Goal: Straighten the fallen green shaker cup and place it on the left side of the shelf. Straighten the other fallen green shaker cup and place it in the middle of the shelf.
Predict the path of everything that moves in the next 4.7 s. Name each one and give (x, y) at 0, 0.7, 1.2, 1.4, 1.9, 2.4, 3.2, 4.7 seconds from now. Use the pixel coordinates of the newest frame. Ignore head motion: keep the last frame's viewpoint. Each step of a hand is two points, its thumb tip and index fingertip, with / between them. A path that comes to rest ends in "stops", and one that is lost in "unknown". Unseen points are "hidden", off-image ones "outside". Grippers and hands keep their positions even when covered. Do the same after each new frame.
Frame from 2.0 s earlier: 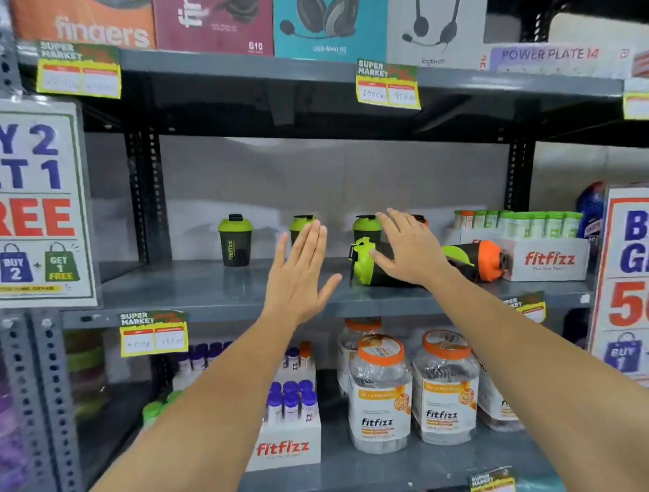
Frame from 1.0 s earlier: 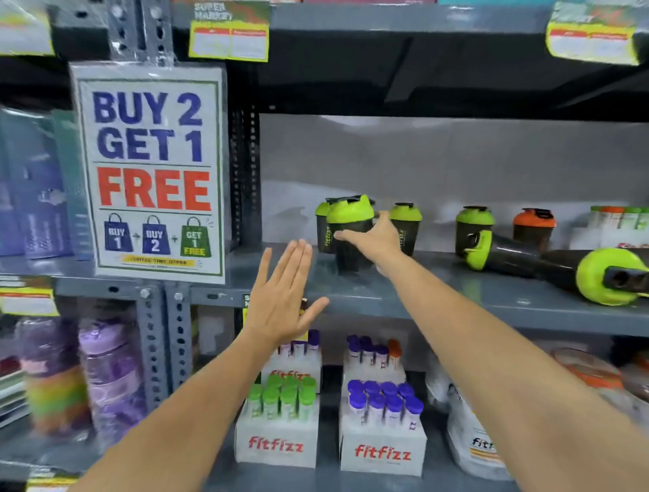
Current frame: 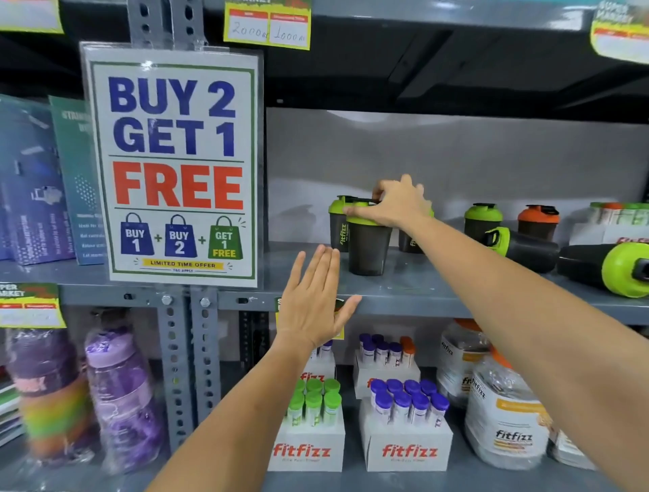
black shaker cup with green lid: (369, 239) (353, 238) stops
black shaker cup with green lid: (522, 250) (522, 250) (522, 250) (522, 250) (522, 250) (522, 250) (471, 228) (449, 240)
left hand: (354, 289)/(327, 256) (354, 286)/(326, 261) (352, 286)/(325, 263) (353, 286)/(325, 265) (352, 285)/(325, 263) (474, 295)/(440, 256) (466, 297)/(435, 261) (466, 298)/(435, 264)
right hand: (344, 207)/(375, 202) (346, 215)/(346, 200) (344, 227)/(347, 199) (333, 226)/(347, 198) (348, 229)/(349, 198) (482, 236)/(488, 208) (450, 218)/(470, 234) (446, 222)/(443, 204)

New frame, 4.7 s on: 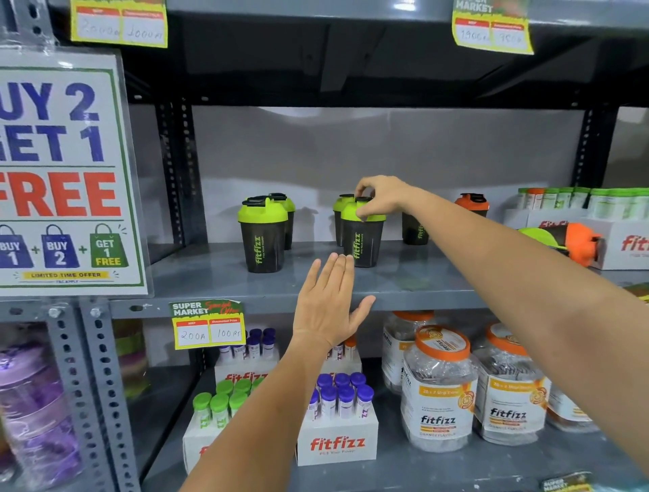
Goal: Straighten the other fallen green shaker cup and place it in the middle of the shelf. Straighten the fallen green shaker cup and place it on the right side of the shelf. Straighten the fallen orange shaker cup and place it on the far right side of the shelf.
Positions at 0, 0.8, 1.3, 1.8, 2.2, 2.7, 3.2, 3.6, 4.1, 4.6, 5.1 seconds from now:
black shaker cup with green lid: (540, 240) (514, 261) (460, 225) (443, 234) (445, 235) (447, 231) stops
black shaker cup with orange lid: (573, 243) (573, 243) (573, 243) (573, 243) (573, 243) (573, 243) (573, 243) (573, 243) (617, 252) (590, 228) (548, 232)
left hand: (367, 291)/(342, 259) (448, 288)/(413, 250) (455, 293)/(421, 262) (455, 292)/(420, 261) (456, 290)/(418, 263) (454, 291)/(418, 266) (455, 291)/(418, 269) (458, 291)/(419, 270) (490, 282)/(444, 260) (540, 289)/(494, 264) (541, 288)/(490, 263)
right hand: (357, 216)/(357, 198) (474, 253)/(522, 237) (495, 223)/(458, 211) (464, 227)/(430, 224) (473, 245)/(422, 225) (445, 216)/(447, 200) (446, 212)/(449, 190) (450, 220)/(452, 194) (541, 243)/(564, 217) (566, 234)/(546, 202) (530, 224)/(492, 211)

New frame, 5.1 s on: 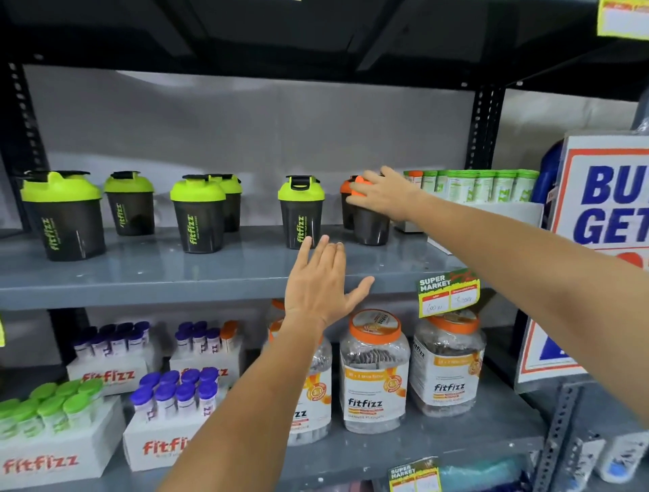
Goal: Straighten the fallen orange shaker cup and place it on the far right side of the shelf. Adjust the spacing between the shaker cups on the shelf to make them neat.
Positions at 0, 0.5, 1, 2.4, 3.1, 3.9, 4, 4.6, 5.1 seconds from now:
left hand: (365, 275)/(329, 249) (364, 274)/(328, 251) (365, 274)/(326, 254) (356, 239)/(349, 233) (333, 241)/(335, 245) (309, 235)/(286, 220) (307, 240)/(286, 227) (192, 256)/(174, 248) (212, 242)/(192, 232)
right hand: (387, 207)/(350, 193) (345, 190)/(369, 173) (362, 197)/(370, 179) (391, 227)/(387, 230) (397, 209)/(395, 226) (330, 211)/(323, 220) (336, 206)/(333, 218) (237, 187)/(250, 208) (231, 194)/(234, 217)

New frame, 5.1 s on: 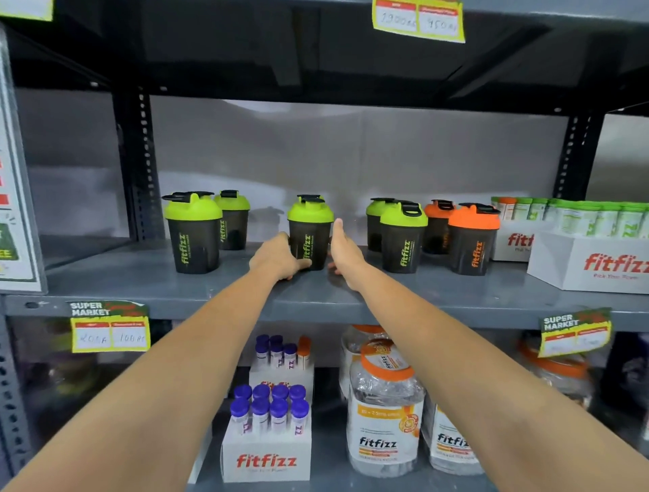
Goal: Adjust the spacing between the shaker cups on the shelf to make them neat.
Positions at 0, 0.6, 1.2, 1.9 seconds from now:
left hand: (314, 262)/(293, 250) (272, 276)/(256, 277) (202, 270)/(185, 263) (219, 265)/(194, 261)
right hand: (338, 217)/(330, 237) (318, 238)/(314, 268) (219, 235)/(221, 252) (220, 238)/(224, 245)

